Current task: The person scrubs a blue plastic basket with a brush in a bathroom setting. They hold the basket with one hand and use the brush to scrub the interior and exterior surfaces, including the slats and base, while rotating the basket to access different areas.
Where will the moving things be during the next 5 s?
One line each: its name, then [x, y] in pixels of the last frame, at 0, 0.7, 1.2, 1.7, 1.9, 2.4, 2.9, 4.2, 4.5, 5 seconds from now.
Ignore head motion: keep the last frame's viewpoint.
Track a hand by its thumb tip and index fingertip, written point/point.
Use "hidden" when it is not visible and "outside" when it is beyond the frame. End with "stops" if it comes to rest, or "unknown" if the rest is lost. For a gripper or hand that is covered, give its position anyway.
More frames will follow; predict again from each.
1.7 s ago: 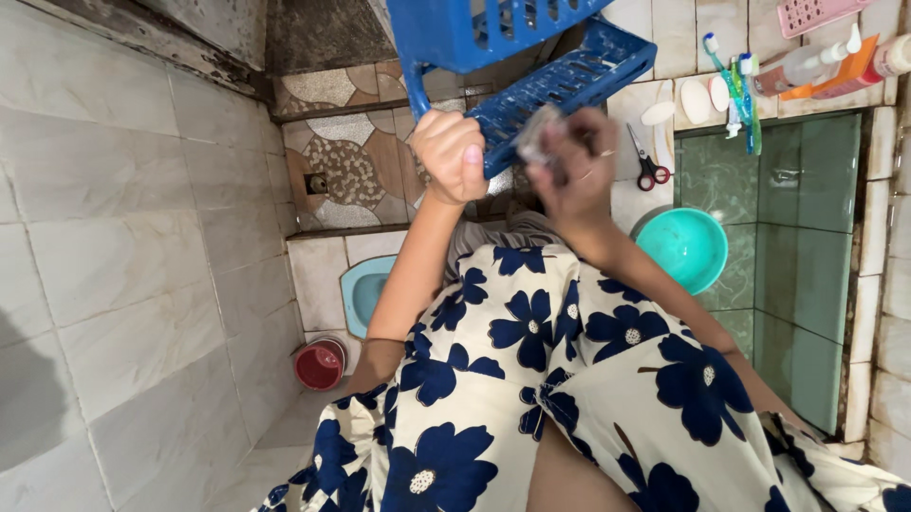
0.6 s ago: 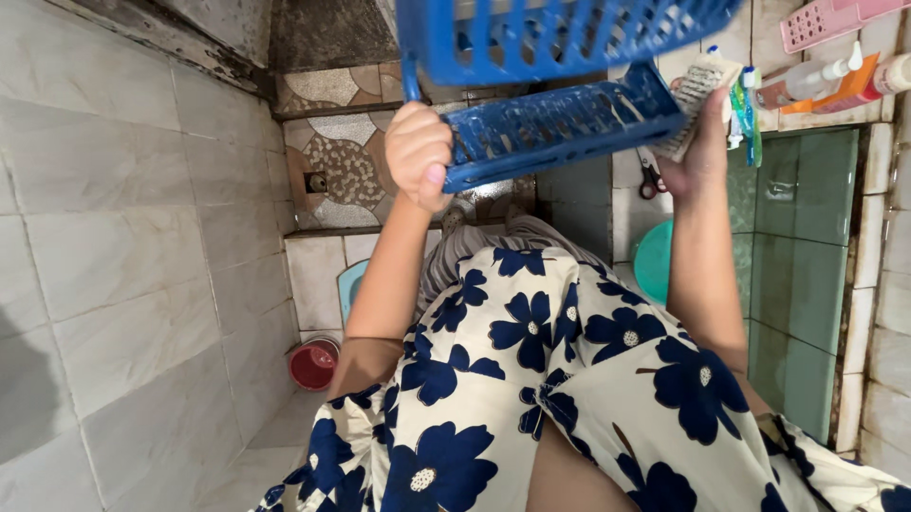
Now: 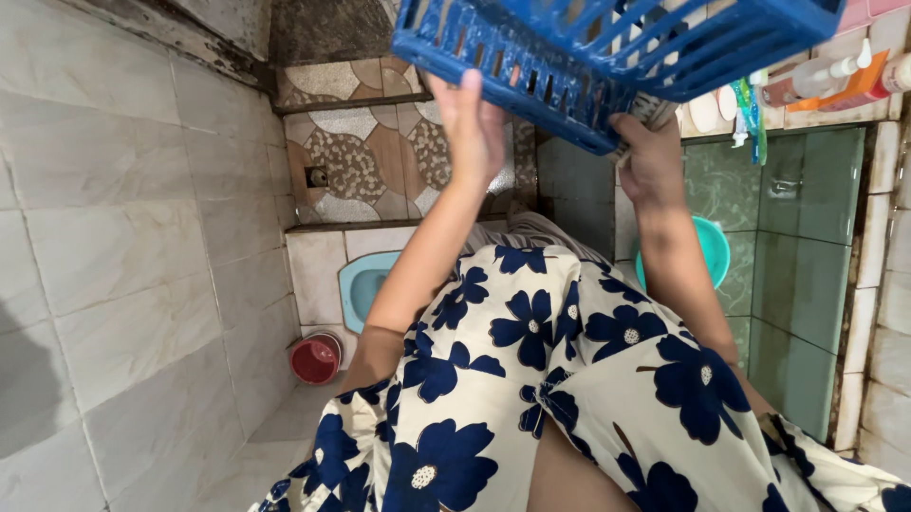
blue plastic basket: [605, 50] [509, 55] [503, 78] [516, 67] [525, 49] [572, 28] [534, 41] [574, 70] [584, 76] [593, 81]
white scrub brush: [648, 117] [611, 102] [633, 88] [608, 102] [626, 87] [691, 69] [646, 100] [478, 126] [473, 120] [467, 113]
left hand: [468, 72]/[431, 35] [480, 86]/[425, 62] [468, 67]/[490, 76] [472, 57]/[492, 72] [420, 59]/[479, 53] [479, 90]/[428, 35] [402, 106]/[431, 68] [395, 123]/[387, 66] [409, 125]/[402, 73] [422, 124]/[416, 80]
right hand: [613, 120]/[622, 87] [568, 109]/[589, 87] [622, 66]/[618, 61] [592, 84]/[587, 73] [606, 68]/[607, 58] [656, 56]/[683, 36] [613, 82]/[635, 65] [503, 139]/[486, 118] [495, 129]/[480, 111] [483, 127]/[478, 106]

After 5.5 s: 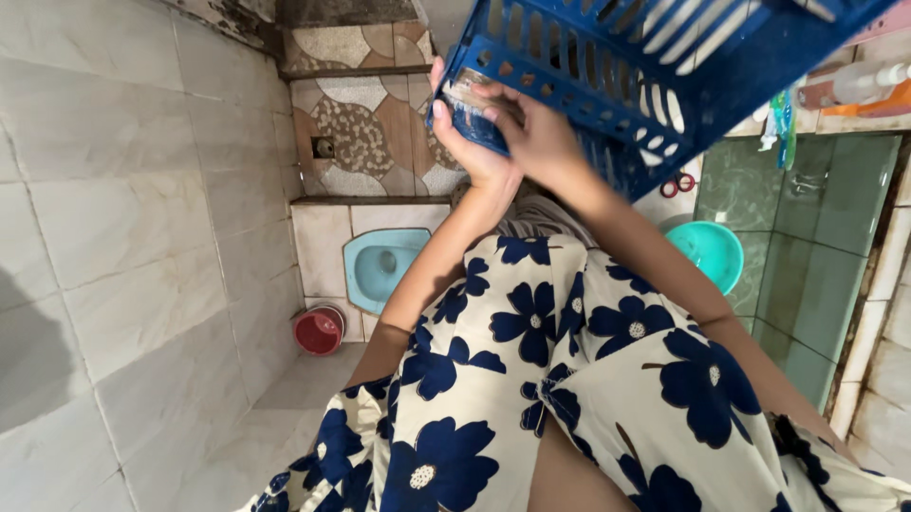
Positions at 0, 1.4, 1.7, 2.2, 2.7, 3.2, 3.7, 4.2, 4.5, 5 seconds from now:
blue plastic basket: [626, 71] [603, 52] [604, 53] [595, 56] [601, 59] [607, 59] [601, 59] [594, 63] [586, 65] [583, 64]
white scrub brush: [477, 100] [465, 108] [473, 101] [473, 109] [474, 111] [470, 107] [466, 114] [490, 111] [490, 120] [499, 123]
left hand: [435, 106]/[437, 61] [410, 102]/[410, 44] [417, 96]/[418, 38] [421, 99]/[418, 54] [427, 99]/[428, 58] [430, 107]/[440, 65] [420, 105]/[423, 59] [414, 103]/[417, 50] [405, 102]/[411, 48] [401, 91]/[404, 37]
right hand: [489, 118]/[480, 98] [490, 126]/[476, 107] [492, 119]/[482, 97] [493, 126]/[479, 104] [494, 127]/[482, 107] [487, 127]/[473, 111] [492, 129]/[478, 111] [503, 128]/[493, 106] [509, 142]/[497, 119] [503, 168]/[504, 118]

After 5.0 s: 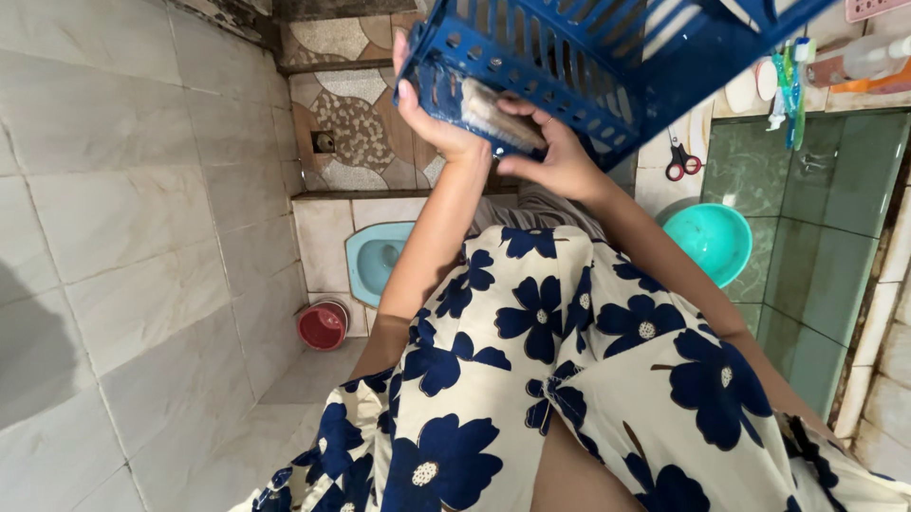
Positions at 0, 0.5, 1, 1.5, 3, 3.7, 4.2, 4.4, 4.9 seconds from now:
blue plastic basket: [584, 54] [587, 48] [563, 49] [561, 47] [549, 47] [538, 44] [559, 47] [574, 52] [574, 58]
white scrub brush: [498, 117] [504, 80] [514, 80] [495, 80] [485, 94] [485, 102] [480, 97] [484, 81] [480, 76]
left hand: [398, 86]/[400, 30] [484, 93]/[508, 71] [448, 98]/[460, 51] [439, 92]/[459, 56] [423, 81]/[453, 52] [412, 76]/[435, 41] [428, 80]/[454, 45] [439, 81]/[466, 49] [437, 83]/[478, 57]
right hand: [502, 162]/[503, 112] [524, 125]/[515, 76] [531, 99]/[534, 88] [522, 104]/[518, 77] [507, 114]/[490, 78] [510, 126]/[491, 89] [505, 121]/[487, 83] [507, 104]/[489, 65] [503, 97]/[481, 63]

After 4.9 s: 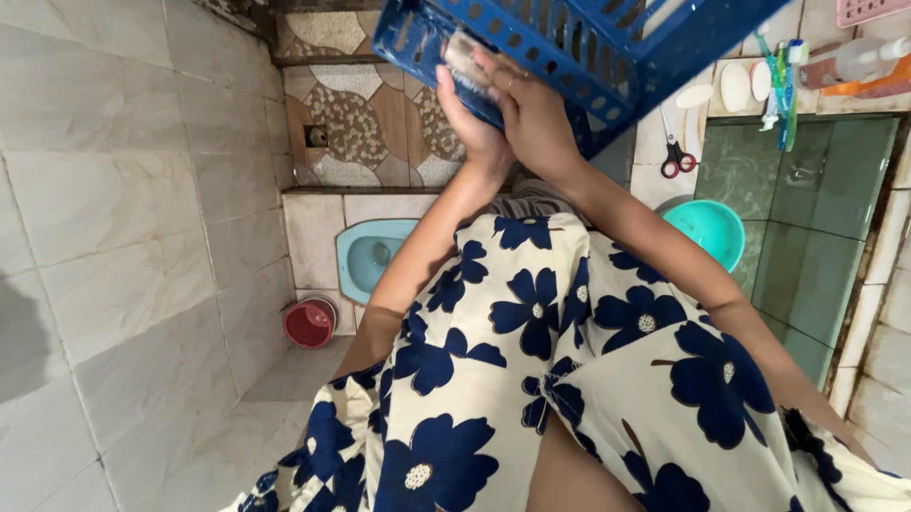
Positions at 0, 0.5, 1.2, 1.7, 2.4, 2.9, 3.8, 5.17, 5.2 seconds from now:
blue plastic basket: [569, 50] [570, 49] [560, 46] [568, 48] [559, 44] [577, 41] [571, 37] [595, 43] [595, 41]
white scrub brush: [475, 65] [482, 66] [482, 75] [480, 78] [480, 84] [475, 82] [461, 68] [439, 44] [441, 38]
left hand: [433, 72]/[474, 47] [433, 70]/[478, 51] [428, 70]/[451, 34] [431, 66]/[461, 35] [428, 68]/[459, 39] [437, 73]/[476, 52] [436, 80]/[478, 49] [448, 85]/[485, 51] [449, 86]/[485, 51]
right hand: [498, 87]/[477, 52] [500, 94]/[484, 54] [505, 101]/[490, 62] [502, 103]/[488, 63] [504, 112]/[490, 71] [499, 108]/[484, 63] [484, 99]/[466, 60] [470, 65]/[449, 25] [470, 61]/[448, 22]

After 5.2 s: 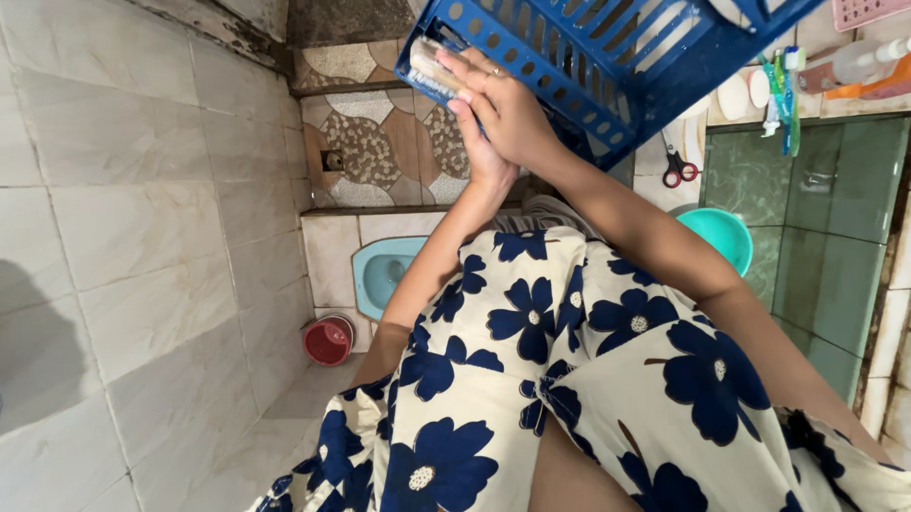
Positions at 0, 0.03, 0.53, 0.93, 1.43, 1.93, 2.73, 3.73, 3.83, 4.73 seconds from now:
blue plastic basket: [591, 60] [591, 58] [606, 60] [600, 61] [535, 52] [550, 58] [505, 53] [464, 57] [465, 60] [432, 63]
white scrub brush: [438, 70] [440, 65] [456, 52] [451, 57] [476, 90] [481, 91] [569, 77] [590, 54] [556, 97] [493, 105]
left hand: [451, 107]/[485, 72] [451, 107]/[485, 73] [457, 101]/[492, 70] [456, 94]/[492, 65] [411, 79]/[456, 56] [420, 85]/[461, 60] [421, 65]/[440, 43] [493, 101]/[481, 76] [473, 105]/[482, 76] [447, 117]/[452, 85]
right hand: [468, 87]/[447, 52] [468, 84]/[446, 50] [475, 79]/[455, 43] [472, 84]/[453, 46] [495, 114]/[476, 77] [497, 112]/[484, 68] [556, 106]/[590, 57] [573, 88]/[632, 34] [571, 130]/[590, 86] [500, 139]/[502, 101]

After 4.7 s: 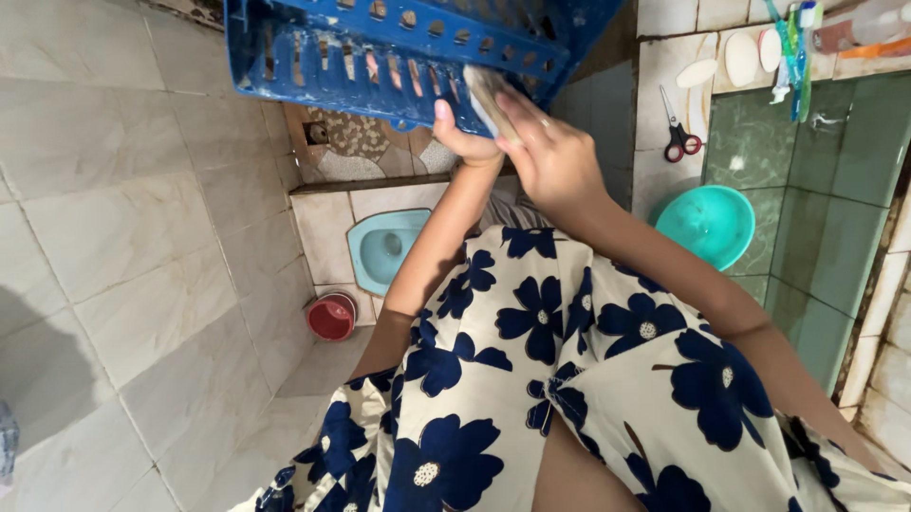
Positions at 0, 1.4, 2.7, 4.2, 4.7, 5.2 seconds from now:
blue plastic basket: [420, 43] [483, 23] outside outside outside outside
white scrub brush: [492, 102] [513, 121] outside hidden [679, 7] outside
left hand: [439, 104]/[443, 66] [433, 76]/[461, 53] [599, 14]/outside [511, 18]/[592, 42] [490, 34]/[568, 8] [526, 51]/[519, 20]
right hand: [501, 141]/[503, 98] [545, 134]/[535, 107] outside [604, 36]/[590, 44] [639, 15]/[649, 7] [635, 7]/[643, 5]

